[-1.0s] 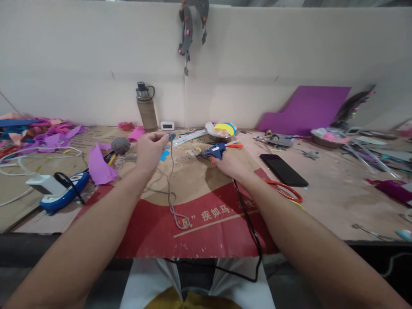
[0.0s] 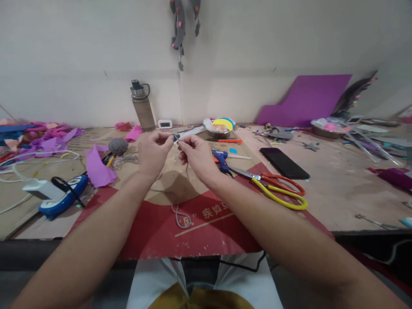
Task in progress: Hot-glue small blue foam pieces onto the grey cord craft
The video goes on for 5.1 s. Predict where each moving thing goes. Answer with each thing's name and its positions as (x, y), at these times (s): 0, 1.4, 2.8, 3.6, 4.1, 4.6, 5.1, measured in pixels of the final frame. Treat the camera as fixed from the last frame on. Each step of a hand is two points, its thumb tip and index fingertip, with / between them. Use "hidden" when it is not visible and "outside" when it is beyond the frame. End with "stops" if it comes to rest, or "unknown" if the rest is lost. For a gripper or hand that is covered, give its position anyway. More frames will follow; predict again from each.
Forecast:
grey cord craft with blue foam: (176, 138) (180, 140) (183, 144) (183, 148) (175, 140) (129, 118) (119, 115)
left hand: (172, 137)/(174, 137) (178, 138)/(177, 141) (184, 143)/(182, 146) (184, 147)/(184, 150) (173, 138)/(173, 140) (130, 117)/(133, 118) (124, 112)/(126, 120)
right hand: (178, 142)/(180, 145) (184, 137)/(182, 138) (188, 142)/(187, 144) (186, 145)/(187, 146) (185, 145)/(185, 145) (158, 191)/(158, 189) (229, 201)/(198, 197)

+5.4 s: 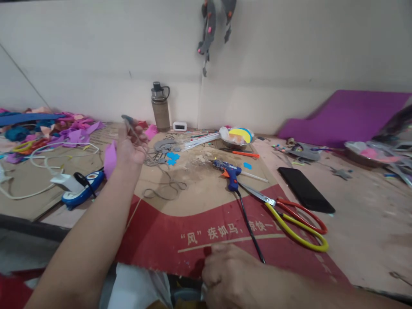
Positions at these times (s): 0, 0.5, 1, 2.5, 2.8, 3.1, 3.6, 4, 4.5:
blue hot glue gun: (231, 172) (231, 172) (231, 172) (229, 168) (229, 151) (221, 145) (215, 151) (211, 154) (209, 155)
grey cord craft with blue foam: (128, 120) (150, 127) (171, 136) (175, 141) (176, 142) (178, 142) (180, 144) stops
left hand: (128, 117)/(133, 121) (149, 120)/(154, 128) (170, 132)/(168, 132) (176, 137)/(174, 139) (177, 138)/(176, 141) (178, 138)/(176, 140) (180, 141)/(179, 143) (183, 141)/(181, 145) (183, 142)/(181, 147)
right hand: outside (199, 194)/(211, 209) (167, 170)/(171, 162) (229, 176)/(232, 178) (224, 165)/(225, 157) (212, 160)/(215, 150) (210, 167)/(208, 158) (209, 170)/(205, 162) (205, 169)/(205, 160)

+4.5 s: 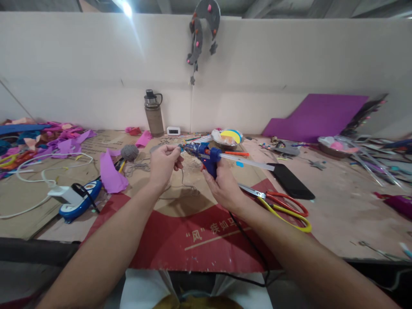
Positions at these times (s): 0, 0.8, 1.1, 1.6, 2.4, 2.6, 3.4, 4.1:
blue hot glue gun: (207, 157) (207, 158) (208, 159) (208, 158) (209, 158) (209, 158) (219, 153) (226, 162)
right hand: (205, 169)/(204, 161) (204, 170)/(203, 163) (205, 170)/(203, 163) (205, 171)/(204, 163) (206, 171)/(204, 162) (206, 171)/(204, 162) (212, 166)/(213, 159) unknown

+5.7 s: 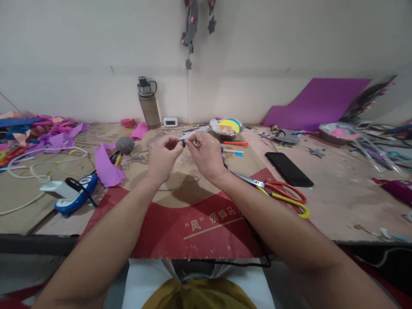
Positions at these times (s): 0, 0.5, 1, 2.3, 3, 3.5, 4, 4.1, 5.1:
blue hot glue gun: (223, 152) (223, 152) (223, 152) (223, 152) (223, 152) (223, 152) (217, 153) (216, 153) (212, 153)
grey cord craft with blue foam: (183, 143) (187, 146) (186, 150) (184, 144) (179, 142) (170, 140) (177, 142) (177, 142) (174, 142)
left hand: (181, 143)/(183, 143) (186, 145)/(188, 149) (184, 152)/(186, 153) (184, 143)/(181, 143) (180, 140)/(176, 140) (170, 137)/(167, 137) (178, 140)/(175, 141) (178, 141)/(176, 141) (173, 140)/(172, 142)
right hand: (187, 140)/(188, 145) (191, 142)/(189, 144) (188, 147)/(186, 149) (189, 145)/(192, 151) (187, 148)/(188, 153) (207, 147)/(204, 150) (214, 159)/(214, 159) (214, 159)/(214, 158) (203, 157)/(201, 152)

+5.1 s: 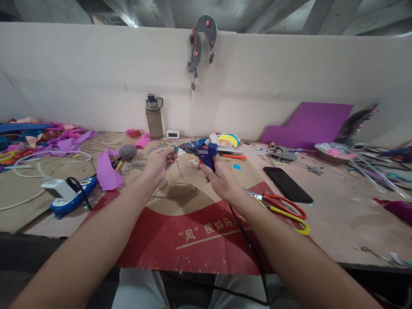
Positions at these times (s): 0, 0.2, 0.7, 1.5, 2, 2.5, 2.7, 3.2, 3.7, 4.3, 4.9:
blue hot glue gun: (207, 153) (205, 153) (204, 153) (205, 154) (204, 155) (204, 155) (205, 156) (215, 151) (217, 164) (229, 169) (229, 169)
left hand: (174, 148)/(173, 150) (175, 149)/(175, 150) (179, 149)/(178, 151) (176, 147)/(174, 149) (177, 147)/(175, 150) (177, 147)/(174, 150) (178, 148)/(174, 151) (175, 147)/(173, 149) (180, 148)/(180, 149) stops
right hand: (201, 164)/(200, 160) (201, 165)/(199, 157) (201, 165)/(199, 156) (202, 164)/(200, 156) (201, 165)/(199, 155) (200, 165)/(199, 156) (201, 165)/(199, 155) (209, 158)/(208, 153) (222, 160)/(226, 160) (188, 151)/(189, 153) (187, 149)/(189, 156)

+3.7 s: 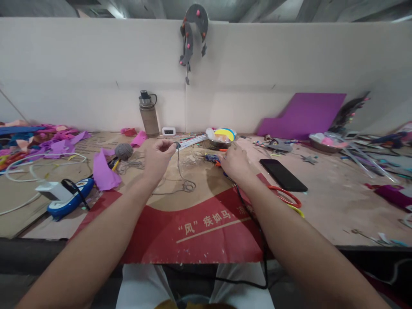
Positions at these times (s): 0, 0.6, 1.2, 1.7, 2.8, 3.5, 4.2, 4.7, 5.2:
blue hot glue gun: (213, 159) (224, 163) stops
grey cord craft with blue foam: (178, 146) (178, 145) (178, 145) (180, 145) (186, 153) (188, 157) (183, 153) (187, 155) (186, 156)
left hand: (175, 145)/(175, 146) (176, 144)/(177, 143) (178, 144)/(175, 144) (181, 145)/(178, 145) (187, 152)/(186, 153) (190, 157)/(190, 160) (184, 151)/(183, 152) (187, 154)/(188, 154) (185, 154)/(186, 158)
right hand: (218, 155)/(222, 155) (183, 148)/(185, 149) (182, 145)/(184, 153) (184, 144)/(183, 145) (190, 152)/(192, 155) (192, 156)/(191, 158) (189, 153)/(189, 155) stops

